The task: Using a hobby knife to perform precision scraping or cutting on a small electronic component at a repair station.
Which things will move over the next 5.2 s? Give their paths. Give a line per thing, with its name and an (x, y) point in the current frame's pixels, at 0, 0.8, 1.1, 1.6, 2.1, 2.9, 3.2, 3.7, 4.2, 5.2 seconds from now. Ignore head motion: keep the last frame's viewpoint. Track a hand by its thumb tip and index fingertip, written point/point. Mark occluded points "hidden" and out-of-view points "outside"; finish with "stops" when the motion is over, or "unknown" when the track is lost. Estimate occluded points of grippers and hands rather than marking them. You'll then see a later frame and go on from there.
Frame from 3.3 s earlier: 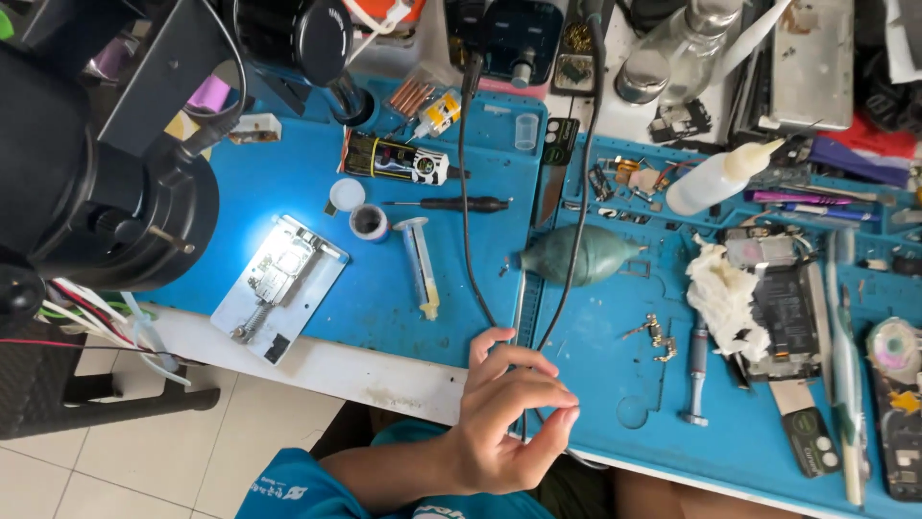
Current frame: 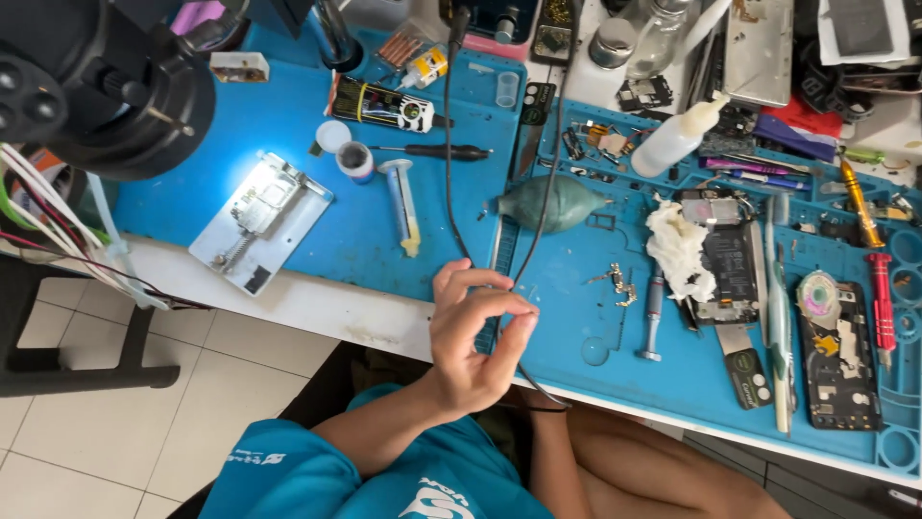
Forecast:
small square dark chip: hidden hidden hidden (585, 308) (566, 304) (557, 309) (559, 317) (562, 316) (561, 317) (556, 302)
left hand: (529, 312)/(525, 313) (525, 337)/(535, 345) (578, 322)/(581, 332) (533, 314)/(519, 319) (556, 312)/(570, 282) (551, 304)/(564, 286) (552, 309)/(565, 297) (554, 311)/(552, 320) (548, 290)/(541, 312) (545, 300)/(553, 293)

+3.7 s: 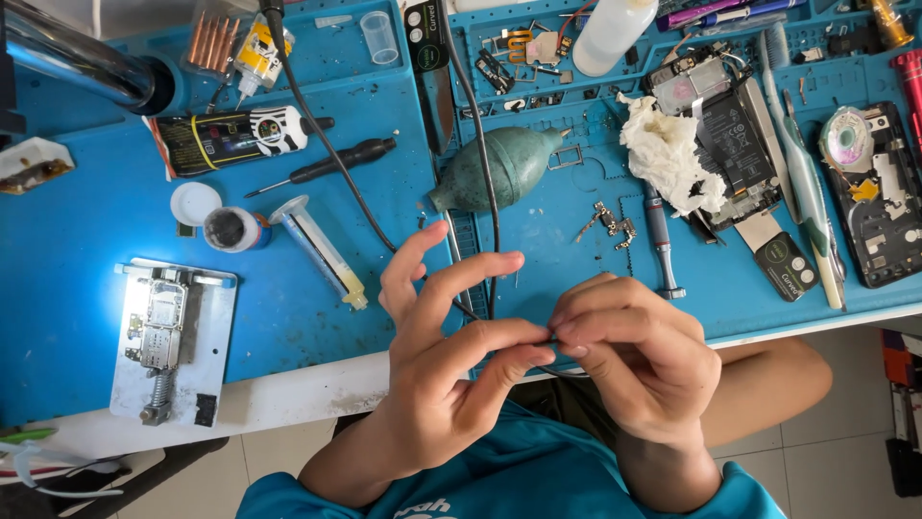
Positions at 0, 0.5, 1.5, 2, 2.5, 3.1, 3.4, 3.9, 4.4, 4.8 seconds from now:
small square dark chip: (553, 339) (552, 333) (540, 321) (537, 317) (539, 318) (538, 317) (541, 315) (539, 311) (540, 317) (540, 333)
left hand: (541, 346)/(543, 348) (524, 331)/(526, 345) (525, 329)/(532, 317) (522, 328)/(527, 316) (521, 326)/(529, 316) (519, 324)/(526, 312) (521, 322)/(531, 312) (518, 319)/(530, 311) (518, 321)/(532, 313) (524, 337)/(527, 328)
right hand: (573, 338)/(567, 335) (562, 344)/(565, 318) (551, 328)/(549, 300) (551, 330)/(551, 291) (553, 326)/(554, 297) (555, 338)/(552, 296) (565, 302)/(554, 288) (556, 301)/(546, 292) (560, 296)/(540, 299) (575, 313)/(547, 306)

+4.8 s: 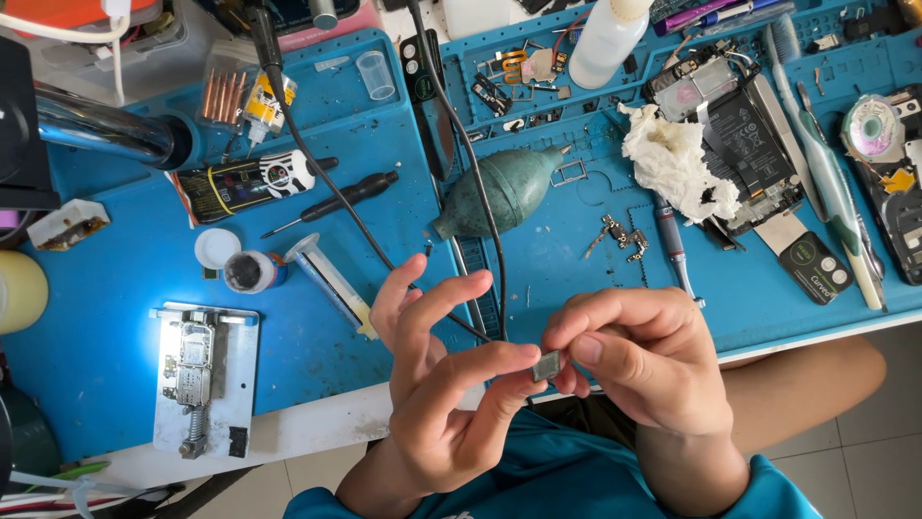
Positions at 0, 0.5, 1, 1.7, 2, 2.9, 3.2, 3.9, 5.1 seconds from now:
small square dark chip: (546, 366) (541, 369) (545, 372) (549, 375) (546, 363) (462, 514) (503, 490) (587, 464) (586, 425)
left hand: (530, 371)/(532, 362) (530, 371)/(525, 369) (530, 376)/(528, 370) (542, 384)/(529, 384) (531, 366)/(532, 369) (464, 518)/(450, 499) (500, 495)/(487, 483) (593, 473)/(584, 454) (591, 434)/(582, 419)
right hand: (580, 344)/(553, 338) (567, 377)/(554, 345) (571, 377)/(573, 357) (571, 378)/(567, 360) (557, 363)/(559, 345) (519, 482)/(537, 464) (531, 498)/(603, 494) (608, 463)/(685, 462) (612, 424)/(634, 454)

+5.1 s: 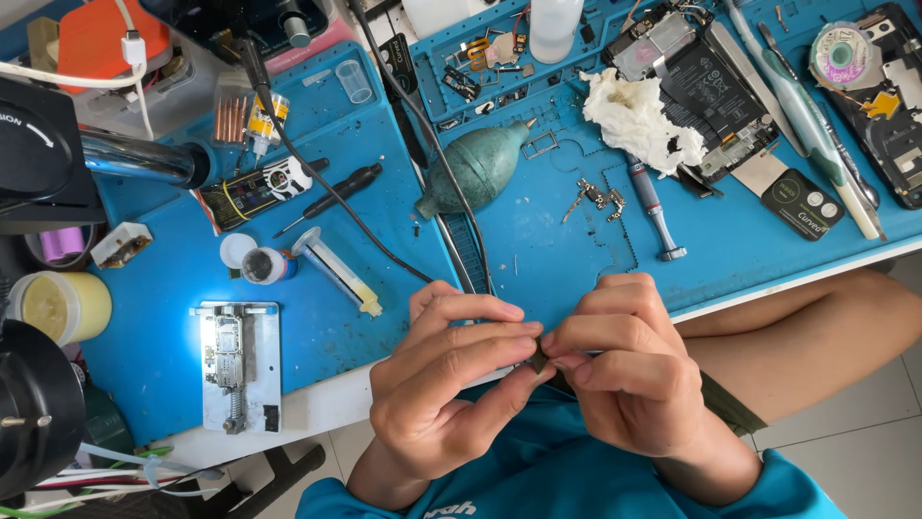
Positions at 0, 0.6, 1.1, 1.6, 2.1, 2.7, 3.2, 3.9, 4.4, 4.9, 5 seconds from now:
small square dark chip: (540, 355) (547, 362) (558, 389) (560, 391) (558, 384) (546, 354) hidden hidden hidden outside outside
left hand: (545, 362)/(531, 346) (546, 370)/(538, 359) (566, 404)/(544, 381) (567, 408)/(548, 373) (559, 403)/(559, 359) (549, 368)/(537, 336) (526, 321)/(529, 316) unknown
right hand: (569, 354)/(586, 377) (575, 362)/(627, 383) (589, 396)/(658, 420) (595, 403)/(675, 414) (583, 405)/(677, 414) (567, 398)/(643, 375) (604, 314)/(600, 318) (833, 141)/(829, 123) (790, 92)/(796, 70) (423, 287)/(402, 270) (409, 259)/(385, 241)

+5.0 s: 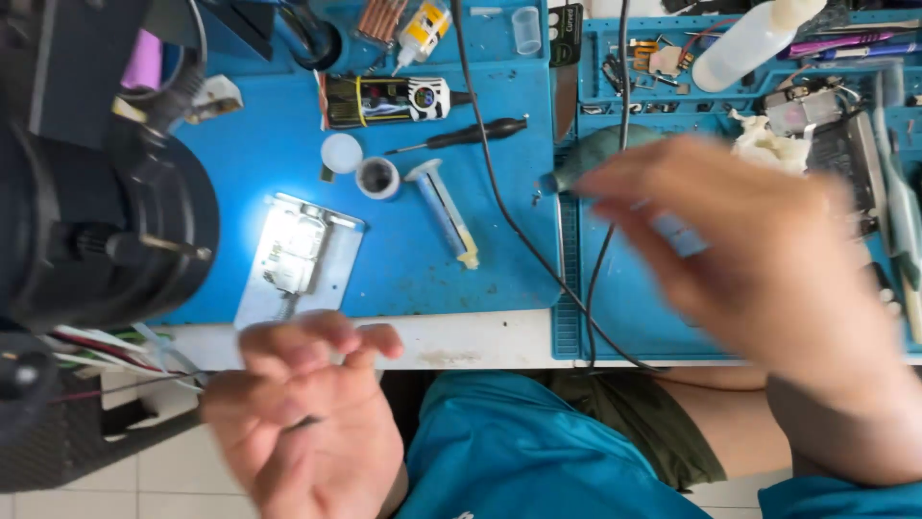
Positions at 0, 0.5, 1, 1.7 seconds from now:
small square dark chip: (304, 422) (551, 324) hidden hidden
crumpled white tissue: (771, 146) (771, 146) (771, 146) outside
left hand: (305, 430)/(297, 413) (546, 324)/(545, 325) (594, 294)/(592, 281) (690, 245)/(687, 244)
right hand: (615, 211)/(598, 184) outside outside outside

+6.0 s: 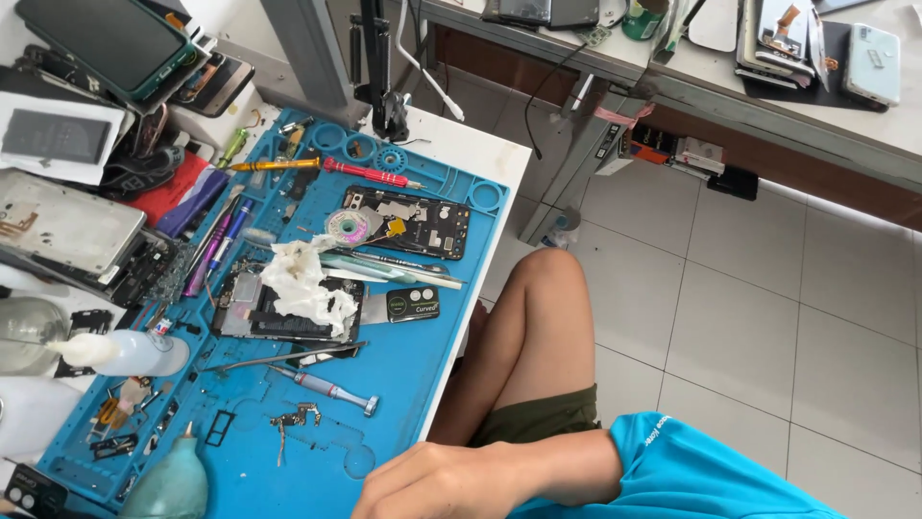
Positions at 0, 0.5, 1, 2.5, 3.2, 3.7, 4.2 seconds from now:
green rubber air blower bulb: (169, 486) (169, 486) (169, 486) (169, 486) (169, 486) (179, 466) (183, 449)
right hand: outside outside outside (318, 422)/(307, 411) (198, 482)/(173, 497) (176, 487)/(124, 510) (410, 287)/(405, 284)

